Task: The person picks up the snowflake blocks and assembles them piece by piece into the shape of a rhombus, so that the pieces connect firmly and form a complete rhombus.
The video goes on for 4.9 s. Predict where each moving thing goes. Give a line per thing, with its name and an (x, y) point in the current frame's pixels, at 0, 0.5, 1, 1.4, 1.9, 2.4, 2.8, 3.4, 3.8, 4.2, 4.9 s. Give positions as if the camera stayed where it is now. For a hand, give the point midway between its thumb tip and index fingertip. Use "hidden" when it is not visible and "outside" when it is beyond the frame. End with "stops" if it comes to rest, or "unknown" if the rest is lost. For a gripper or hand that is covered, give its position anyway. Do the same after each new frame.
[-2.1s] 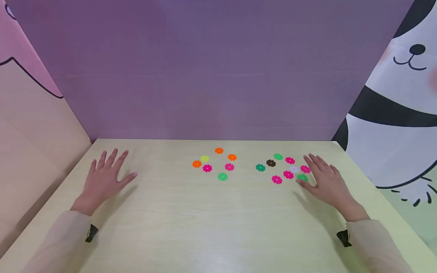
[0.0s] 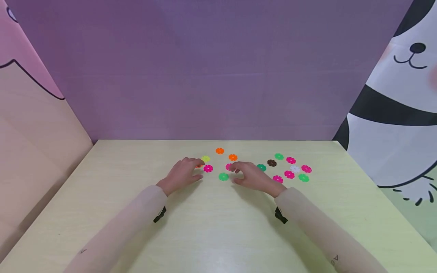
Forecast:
light green snowflake block: (224, 177) (224, 177) (223, 175) (223, 175) (223, 176) (222, 174) (223, 168) (221, 166) (217, 167) stops
right hand: (239, 175) (232, 174) (230, 174) (230, 175) (230, 175) (231, 171) (231, 167) (229, 163) (225, 164) (224, 164) (223, 167)

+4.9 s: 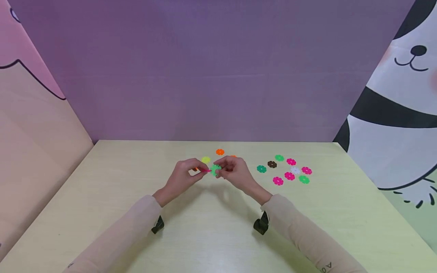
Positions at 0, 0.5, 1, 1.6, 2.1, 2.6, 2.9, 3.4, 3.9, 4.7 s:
right hand: (223, 168) (222, 168) (222, 169) (221, 169) (231, 165) (237, 165) (238, 165) (238, 167) (237, 166) (237, 162)

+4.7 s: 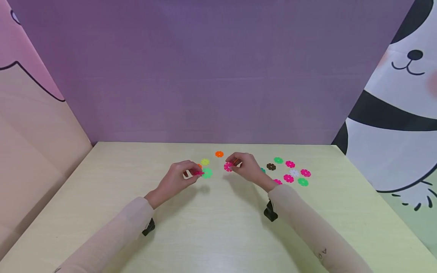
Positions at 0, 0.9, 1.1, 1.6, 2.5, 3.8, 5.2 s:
magenta snowflake block: (198, 173) (201, 174) (201, 174) (201, 174) (200, 175) (194, 176) (177, 181)
light green snowflake block: (207, 173) (209, 174) (209, 174) (209, 175) (208, 176) (203, 176) (185, 180)
pink snowflake block: (228, 167) (220, 171) (219, 172) (218, 173) (215, 174) (211, 173) (193, 179)
left hand: (210, 174) (211, 174) (212, 174) (212, 174) (211, 176) (207, 176) (190, 181)
right hand: (236, 164) (228, 170) (226, 170) (225, 172) (223, 172) (223, 170) (213, 162)

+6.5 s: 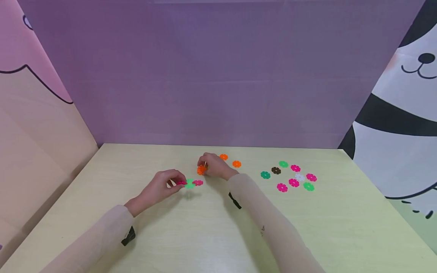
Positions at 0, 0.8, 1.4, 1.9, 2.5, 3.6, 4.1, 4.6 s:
magenta snowflake block: (182, 184) (182, 181) (185, 180) (187, 178) (189, 179) (191, 183) (192, 184) (188, 186)
light green snowflake block: (190, 184) (190, 182) (193, 180) (195, 178) (197, 178) (198, 181) stops
pink snowflake block: (198, 183) (198, 180) (202, 177) (203, 177) (205, 177) (207, 179) stops
orange snowflake block: (201, 170) (209, 166) (215, 171) (215, 175) (214, 177) (215, 179) stops
left hand: (195, 184) (195, 182) (198, 180) (200, 179) (201, 179) (207, 181) (208, 184) (210, 185)
right hand: (210, 169) (217, 164) (224, 168) (224, 172) (224, 173) stops

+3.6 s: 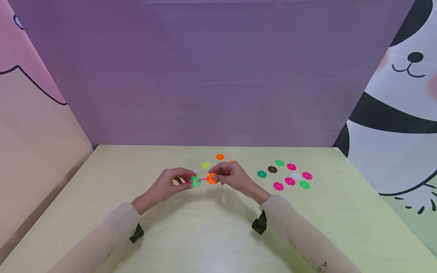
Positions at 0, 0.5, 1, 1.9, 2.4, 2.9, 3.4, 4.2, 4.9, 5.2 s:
light green snowflake block: (195, 181) (197, 184) (194, 184) (190, 181) (190, 182) (190, 182) (191, 182) (187, 182) (183, 182) (183, 181)
pink snowflake block: (203, 179) (203, 181) (202, 181) (200, 182) (200, 183) (200, 184) (200, 184) (195, 182) (191, 180) (190, 179)
orange snowflake block: (212, 178) (212, 179) (211, 180) (208, 182) (208, 183) (208, 184) (208, 184) (203, 179) (199, 176) (197, 175)
right hand: (220, 174) (220, 175) (219, 175) (218, 176) (217, 178) (217, 179) (217, 179) (218, 171) (220, 163) (217, 164)

